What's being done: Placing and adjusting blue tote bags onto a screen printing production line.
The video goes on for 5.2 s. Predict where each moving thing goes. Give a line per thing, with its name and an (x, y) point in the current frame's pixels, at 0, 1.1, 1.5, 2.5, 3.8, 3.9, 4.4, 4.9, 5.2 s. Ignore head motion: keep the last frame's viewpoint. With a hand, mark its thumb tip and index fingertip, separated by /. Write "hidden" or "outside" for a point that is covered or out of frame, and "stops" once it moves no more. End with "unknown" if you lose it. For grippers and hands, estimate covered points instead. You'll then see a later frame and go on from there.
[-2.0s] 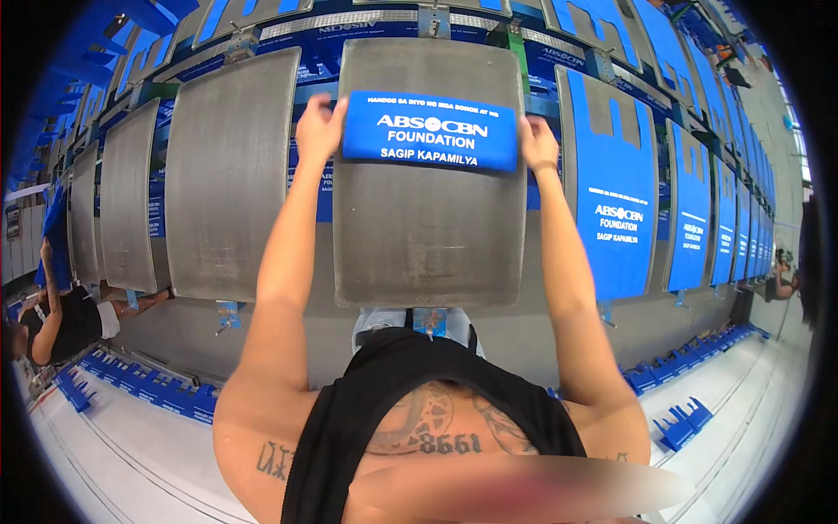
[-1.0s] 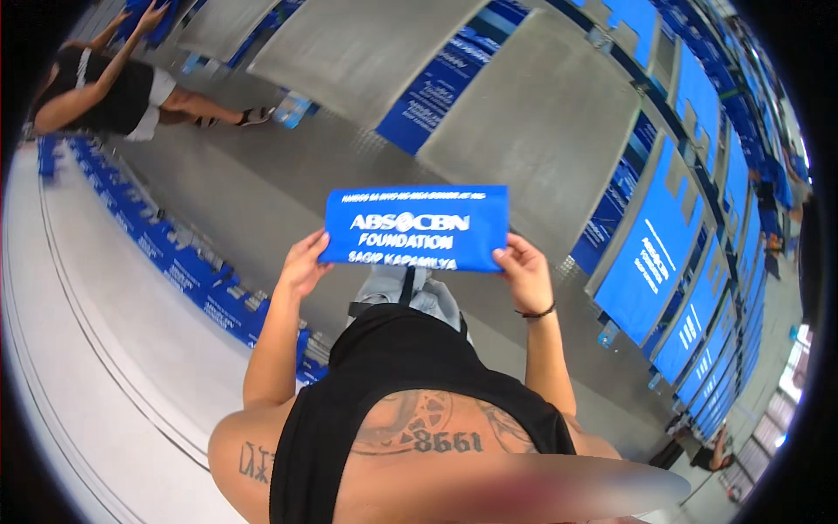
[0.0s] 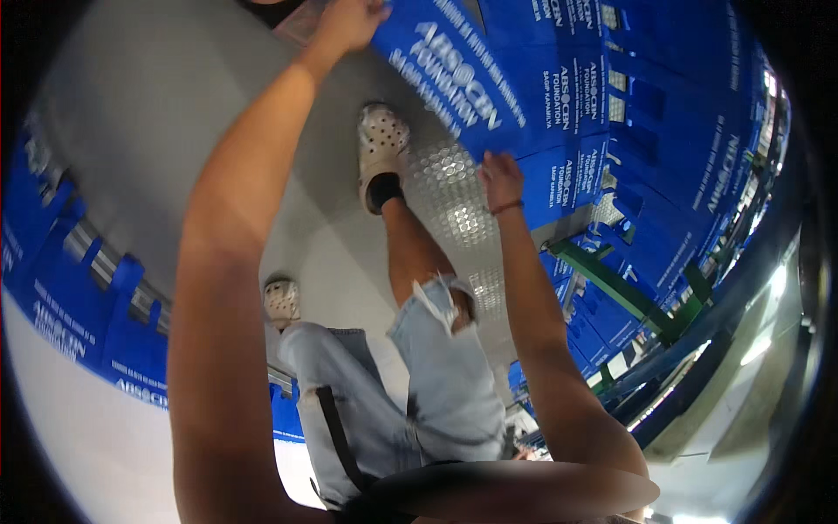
blue printed tote bag: (452, 72) (529, 101) (529, 101) hidden hidden hidden hidden hidden hidden
blue printed tote bag: (624, 421) (624, 421) (624, 421) (624, 421) (602, 418) (601, 412) (592, 405) (614, 423) (634, 414)
left hand: (381, 14)/(373, 8) (331, 214)/(324, 195) (265, 437)/(258, 434) (610, 445)/(611, 442) (577, 458)/(595, 438) (591, 444)/(607, 424) (634, 405)/(641, 396) (651, 428)/(655, 419) (672, 427)/(674, 421)
right hand: (482, 152)/(488, 153) (473, 266)/(470, 258) (459, 454)/(456, 450) (548, 458)/(542, 448) (559, 442)/(559, 435) (567, 435)/(569, 426) (605, 409)/(608, 405) (620, 433)/(622, 429) (634, 433)/(636, 430)

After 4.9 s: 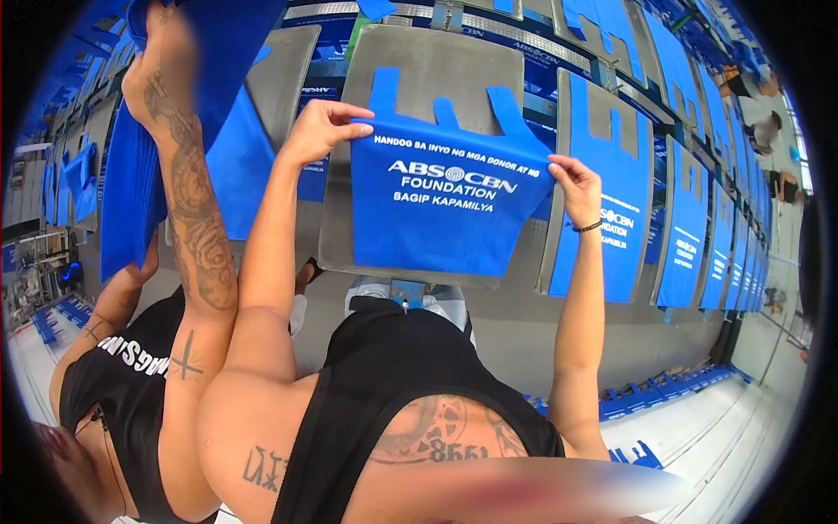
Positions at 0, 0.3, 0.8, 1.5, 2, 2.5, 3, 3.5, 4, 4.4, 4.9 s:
blue printed tote bag: (445, 187) (469, 134) (668, 241) (671, 279) (688, 214) (638, 245) (528, 213) (520, 222) (513, 223) (512, 218) (529, 307)
left hand: (371, 132)/(373, 118) (396, 55)/(394, 52) (649, 183)/(649, 176) (685, 229)/(689, 203) (719, 126)/(716, 103) (509, 251)/(521, 238) (444, 160)/(440, 154) (450, 193)/(431, 166) (434, 220)/(416, 208) (434, 209)/(402, 199) (458, 310)/(445, 293)
right hand: (552, 167)/(550, 157) (584, 125)/(584, 118) (712, 311)/(714, 304) (724, 322)/(725, 313) (778, 242)/(775, 232) (690, 277)/(686, 269) (612, 189)/(608, 185) (582, 227)/(583, 215) (570, 245)/(565, 245) (564, 235)/(568, 230) (576, 300)/(570, 286)

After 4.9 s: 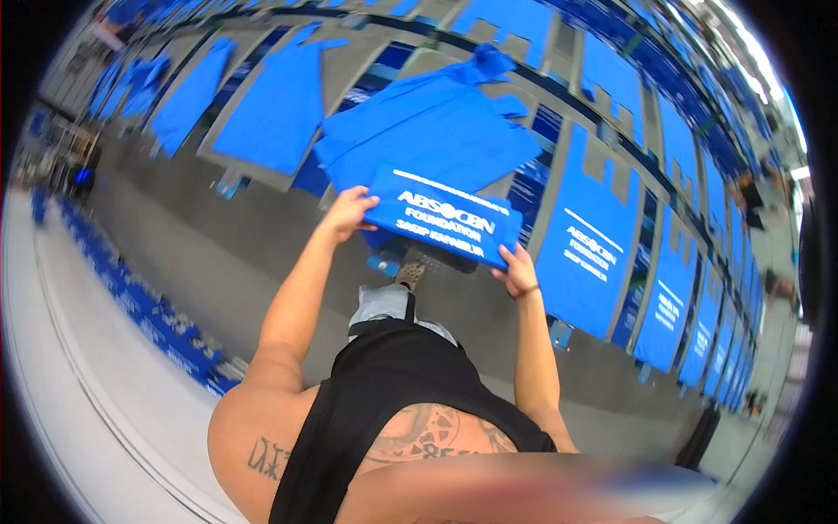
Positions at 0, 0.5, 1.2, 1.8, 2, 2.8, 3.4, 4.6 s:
blue printed tote bag: (443, 216) (350, 336) (239, 253) (278, 178) (283, 171) (277, 170) hidden hidden
blue printed tote bag: (589, 244) (589, 244) (589, 244) (589, 244) (589, 244) (589, 244) (589, 244) (601, 231)
left hand: (379, 198)/(375, 193) (304, 331)/(304, 322) (228, 268)/(228, 265) (260, 171)/(258, 168) (263, 165)/(259, 162) (269, 280)/(263, 277) (213, 322)/(210, 321) (583, 248)/(586, 245)
right hand: (501, 248)/(498, 238) (419, 339)/(414, 327) (290, 255)/(291, 244) (311, 189)/(315, 180) (309, 185)/(316, 178) (334, 242)/(337, 242) (375, 395)/(378, 395) (622, 296)/(617, 289)

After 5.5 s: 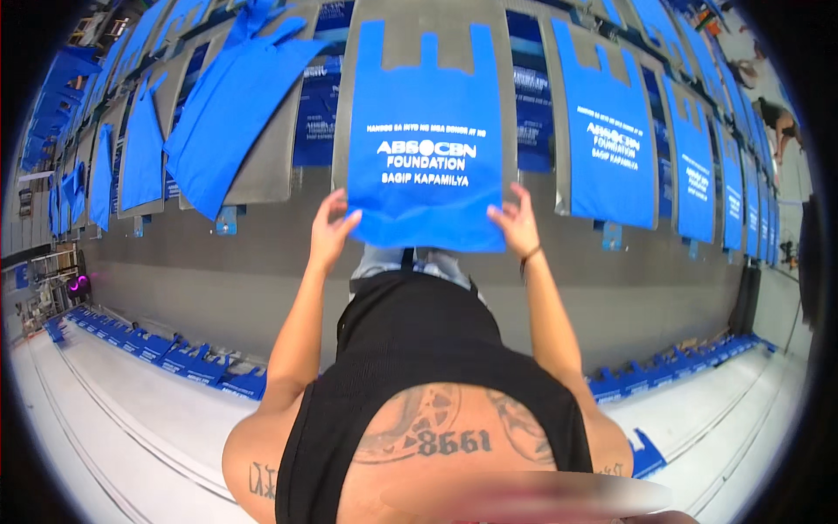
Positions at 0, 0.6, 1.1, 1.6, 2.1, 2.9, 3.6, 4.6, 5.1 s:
blue printed tote bag: (426, 148) (429, 156) (426, 155) (429, 122) (432, 14) (409, 88) (415, 96) outside (438, 109)
left hand: (358, 220)/(347, 200) (363, 203)/(351, 175) (362, 125)/(364, 116) (331, 77)/(332, 76) (312, 31)/(315, 31) (334, 77)/(336, 82) (352, 100)/(339, 91) outside (369, 126)/(365, 122)
right hand: (491, 212)/(513, 187) (503, 161)/(514, 147) (502, 131)/(504, 120) (530, 90)/(529, 86) (554, 43)/(549, 38) (481, 68)/(480, 71) (488, 98)/(493, 97) (528, 1)/outside (513, 140)/(511, 131)

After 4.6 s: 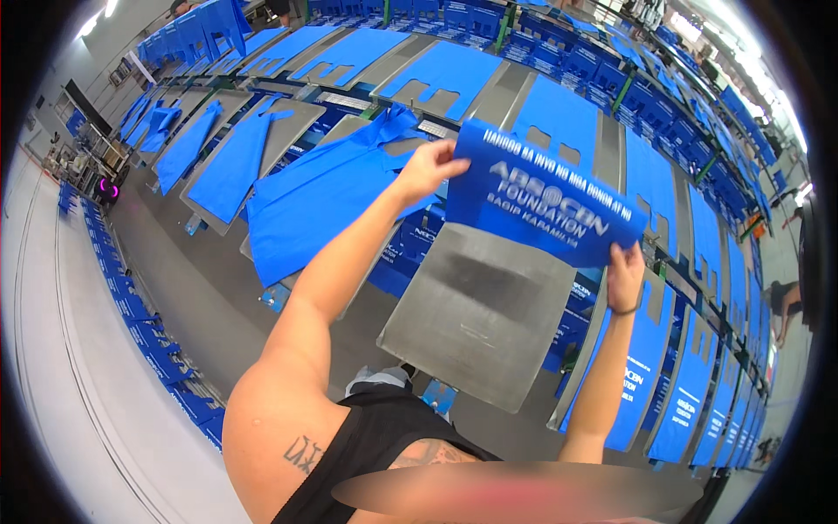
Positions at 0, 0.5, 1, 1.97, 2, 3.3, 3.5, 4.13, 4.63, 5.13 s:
blue printed tote bag: (543, 199) (498, 309) (501, 294) (497, 296) (495, 296) (491, 297) (492, 307) (328, 427) (269, 384) (322, 306)
left hand: (468, 166)/(470, 159) (435, 296)/(434, 291) (436, 266)/(430, 272) (438, 267)/(431, 270) (438, 267)/(431, 270) (436, 286)/(433, 290) (434, 292)/(433, 296) (302, 421)/(306, 423) (272, 401)/(275, 404) (318, 302)/(320, 304)
right hand: (613, 246)/(615, 230) (543, 352)/(545, 344) (538, 326)/(539, 324) (541, 328)/(543, 332) (541, 327)/(543, 331) (540, 337)/(537, 341) (541, 335)/(542, 335) (405, 421)/(399, 402) (343, 385)/(342, 370) (380, 323)/(383, 310)

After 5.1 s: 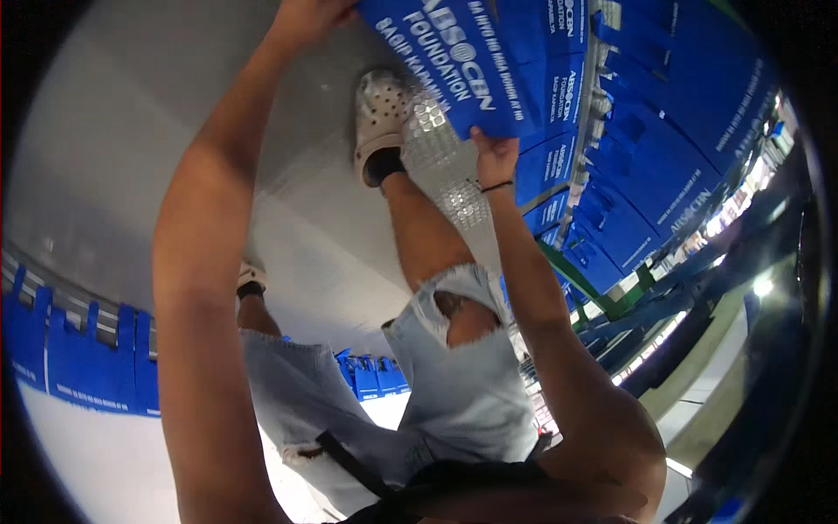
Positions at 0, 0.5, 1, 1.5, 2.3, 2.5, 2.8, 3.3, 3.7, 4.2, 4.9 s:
blue printed tote bag: (448, 55) (533, 27) (521, 18) (521, 18) hidden hidden hidden hidden hidden hidden hidden
blue printed tote bag: (602, 368) (602, 368) (602, 368) (602, 368) (602, 368) (602, 368) (602, 368) (599, 357) (603, 358) (608, 377) (582, 368)
left hand: outside outside outside (175, 335)/(163, 324) (525, 414)/(525, 403) (549, 424)/(554, 415) (561, 407)/(574, 403) (562, 390)/(566, 387) (587, 392)/(588, 389) (596, 407)/(600, 404) (555, 402)/(569, 387)
right hand: (472, 131)/(495, 113) (505, 73)/(518, 78) (502, 100)/(500, 100) (433, 384)/(429, 373) (450, 399)/(448, 394) (470, 397)/(469, 391) (524, 408)/(525, 400) (547, 382)/(539, 381) (563, 374)/(559, 371) (572, 397)/(577, 390) (545, 387)/(548, 374)

